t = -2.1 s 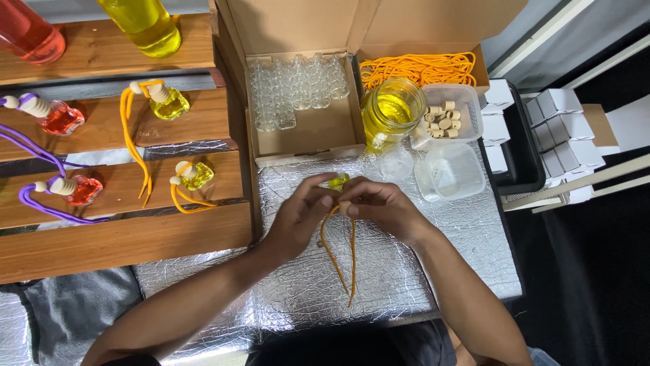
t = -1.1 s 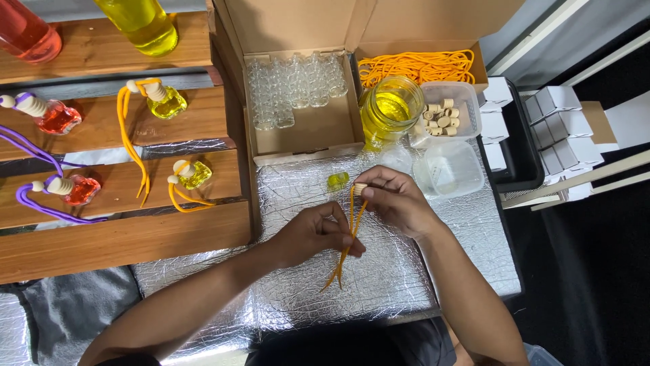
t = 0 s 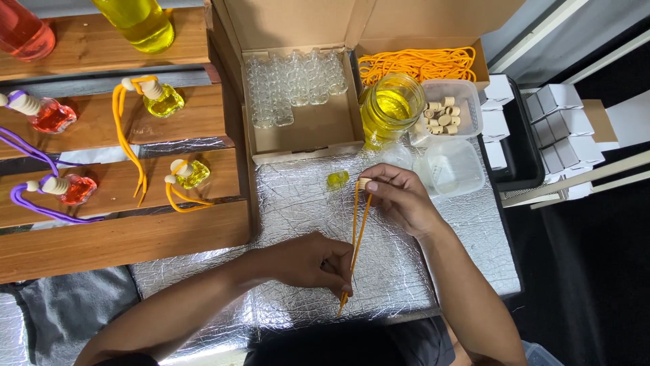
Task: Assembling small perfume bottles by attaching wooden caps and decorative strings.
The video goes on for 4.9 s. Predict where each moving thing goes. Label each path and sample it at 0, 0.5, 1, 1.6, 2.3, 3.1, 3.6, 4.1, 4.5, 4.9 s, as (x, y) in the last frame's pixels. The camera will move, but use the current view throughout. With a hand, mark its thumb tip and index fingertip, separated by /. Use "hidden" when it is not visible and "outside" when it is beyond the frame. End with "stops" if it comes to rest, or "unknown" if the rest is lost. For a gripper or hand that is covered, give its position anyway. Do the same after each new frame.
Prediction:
wooden bottle cap: (365, 183) (362, 185) (361, 184) (345, 195) (348, 193) (349, 207) (354, 198) (363, 183) stops
left hand: (348, 292)/(346, 284) (348, 293)/(345, 284) (350, 300)/(346, 293) (336, 202)/(339, 188) (335, 201)/(342, 186) (339, 198)/(338, 198) (351, 211)/(350, 212) (357, 249)/(352, 246) (356, 270)/(352, 262) (352, 289)/(360, 285)
right hand: (367, 188)/(361, 178) (365, 190)/(359, 180) (364, 191)/(358, 178) (347, 199)/(341, 188) (349, 197)/(343, 184) (348, 213)/(341, 201) (358, 203)/(348, 192) (370, 184)/(359, 175) (366, 180)/(360, 171) (365, 181)/(360, 171)

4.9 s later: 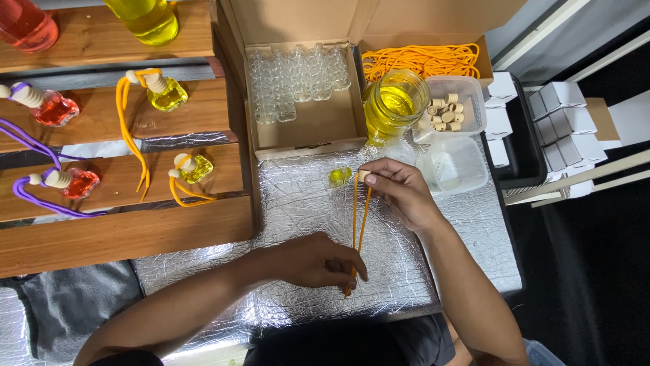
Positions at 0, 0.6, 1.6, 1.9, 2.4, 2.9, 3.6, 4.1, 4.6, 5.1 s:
small glass bottle of yellow perfume: (339, 176) (339, 176) (339, 176) (339, 176) (327, 169) (350, 207) (348, 200) (341, 195) (347, 199) (347, 200)
wooden bottle cap: (364, 176) (363, 177) (358, 176) (360, 177) (360, 174) (357, 177) (354, 183) stops
orange cord: (359, 230) (357, 230) (357, 227) (357, 226) (357, 224) (357, 218) (351, 220) (353, 211) (356, 211) (358, 209)
left hand: (353, 285)/(361, 281) (349, 294)/(356, 293) (335, 229)/(342, 229) (324, 200)/(339, 199) (326, 186)/(336, 173) (350, 223)/(351, 222) (346, 208)/(348, 189) (341, 202)/(343, 183) (340, 199)/(344, 185) (345, 209)/(344, 189)
right hand: (367, 177)/(362, 167) (367, 182)/(362, 170) (363, 177)/(355, 169) (363, 178)/(355, 170) (363, 176)/(357, 165) (360, 177)/(356, 170) (357, 187)/(351, 176) (353, 192)/(350, 178) (354, 185)/(349, 174) (354, 192)/(353, 177)

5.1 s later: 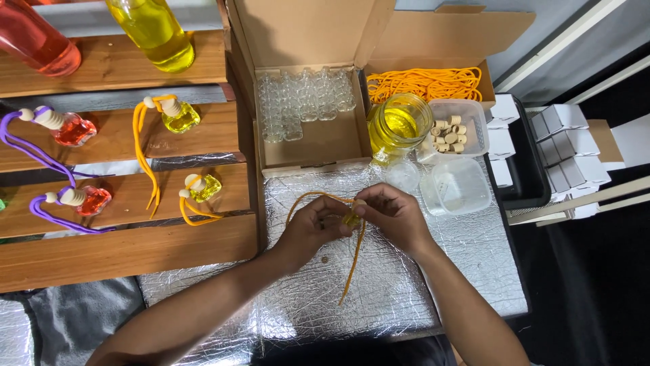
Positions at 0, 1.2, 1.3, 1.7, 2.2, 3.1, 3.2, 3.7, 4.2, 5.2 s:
small glass bottle of yellow perfume: (350, 221) (344, 215) (346, 214) (344, 214) (345, 219) (347, 221) (345, 221) (339, 222) (342, 222) (337, 217)
wooden bottle cap: (359, 205) (353, 205) (356, 204) (355, 203) (353, 206) (357, 208) (355, 210) (348, 214) stops
left hand: (348, 230)/(348, 209) (347, 225)/(343, 207) (341, 213)/(342, 204) (350, 228)/(348, 204) (339, 213)/(343, 205) (347, 226)/(351, 217) (349, 229)/(348, 214) (351, 234)/(337, 215) (347, 221)/(354, 219) (349, 227)/(347, 223)
right hand: (357, 213)/(357, 197) (353, 212)/(355, 200) (354, 210)/(356, 199) (352, 208)/(351, 195) (351, 213)/(349, 200) (354, 214)/(350, 203) (352, 215)/(349, 205) (346, 219)/(344, 208) (349, 212)/(344, 203) (348, 214)/(345, 209)

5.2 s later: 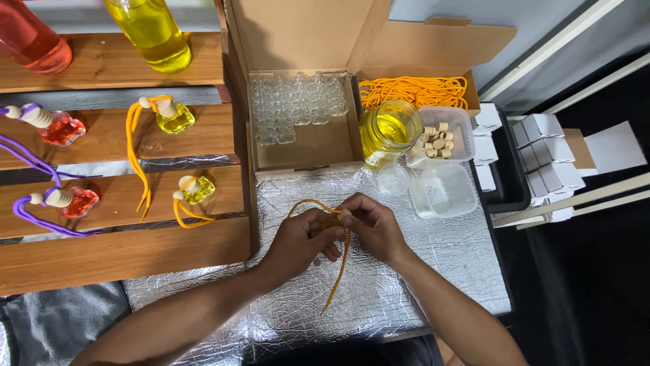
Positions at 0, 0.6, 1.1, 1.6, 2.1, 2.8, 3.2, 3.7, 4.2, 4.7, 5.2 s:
small glass bottle of yellow perfume: (331, 221) (323, 214) (346, 208) (342, 232) (342, 202) (340, 208) stops
wooden bottle cap: (344, 215) (330, 202) (352, 197) (353, 228) (346, 193) (345, 199) stops
orange cord: (347, 238) (314, 208) (337, 217) (329, 219) (306, 194) (309, 224) (314, 246) (318, 239) (328, 205) (331, 208) (327, 203)
left hand: (342, 230)/(340, 227) (329, 222)/(324, 208) (332, 229)/(351, 210) (327, 216)/(342, 201) (315, 214)/(304, 162) (337, 241)/(326, 183) (345, 264)/(338, 187) (347, 261)/(339, 188) (327, 225)/(341, 223) (322, 215)/(326, 209) (326, 220)/(332, 216)
right hand: (341, 217)/(338, 212) (324, 228)/(335, 209) (341, 213)/(340, 186) (339, 237)/(336, 214) (341, 214)/(344, 189) (323, 233)/(330, 212) (315, 248)/(316, 242) (324, 242)/(320, 235) (332, 223)/(331, 219) (334, 229)/(332, 230) (327, 235)/(332, 237)

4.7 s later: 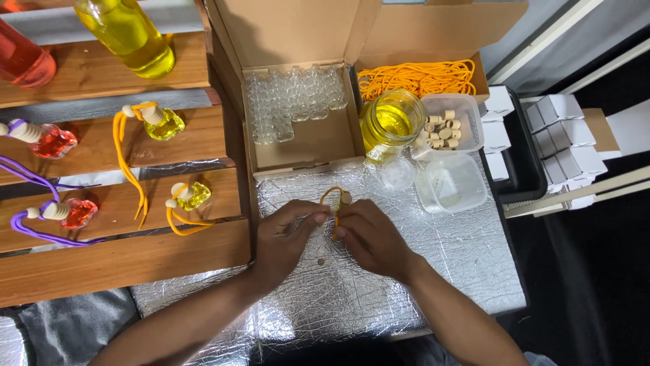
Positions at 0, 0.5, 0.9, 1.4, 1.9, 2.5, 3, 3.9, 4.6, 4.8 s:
left hand: (321, 216)/(326, 210) (326, 220)/(332, 216) (332, 225)/(336, 219) (333, 227)/(337, 218) (334, 229)/(340, 214) (329, 224)/(343, 219) (332, 224)/(342, 227) (334, 226)/(341, 228) (336, 227)/(345, 225) (337, 225)/(345, 224)
right hand: (335, 230)/(333, 230) (327, 237)/(333, 237) (341, 226)/(339, 213) (341, 227)/(340, 214) (344, 224)/(339, 217) (342, 218)/(340, 218) (351, 211)/(340, 210) (343, 218)/(336, 213) stops

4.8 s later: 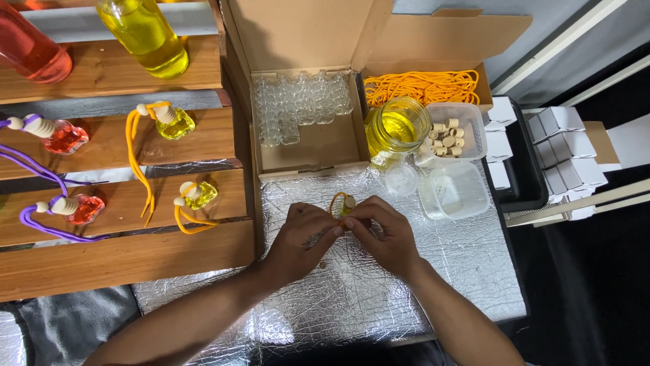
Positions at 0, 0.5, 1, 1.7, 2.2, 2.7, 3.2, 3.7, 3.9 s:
small wooden bead: (322, 264) (322, 264) (333, 246) (348, 221) (346, 221) (345, 223) stops
left hand: (341, 228)/(349, 227) (318, 209)/(329, 212) (322, 210)/(331, 212) (339, 227)/(346, 226) (338, 228)/(345, 228) (335, 229)/(343, 229) stops
right hand: (347, 220)/(344, 217) (326, 257)/(326, 251) (315, 273)/(323, 263) (352, 225)/(350, 213) (349, 224)/(345, 212) (348, 229)/(344, 217) (347, 227)/(346, 216) (343, 228)/(338, 218) (348, 223)/(344, 207)

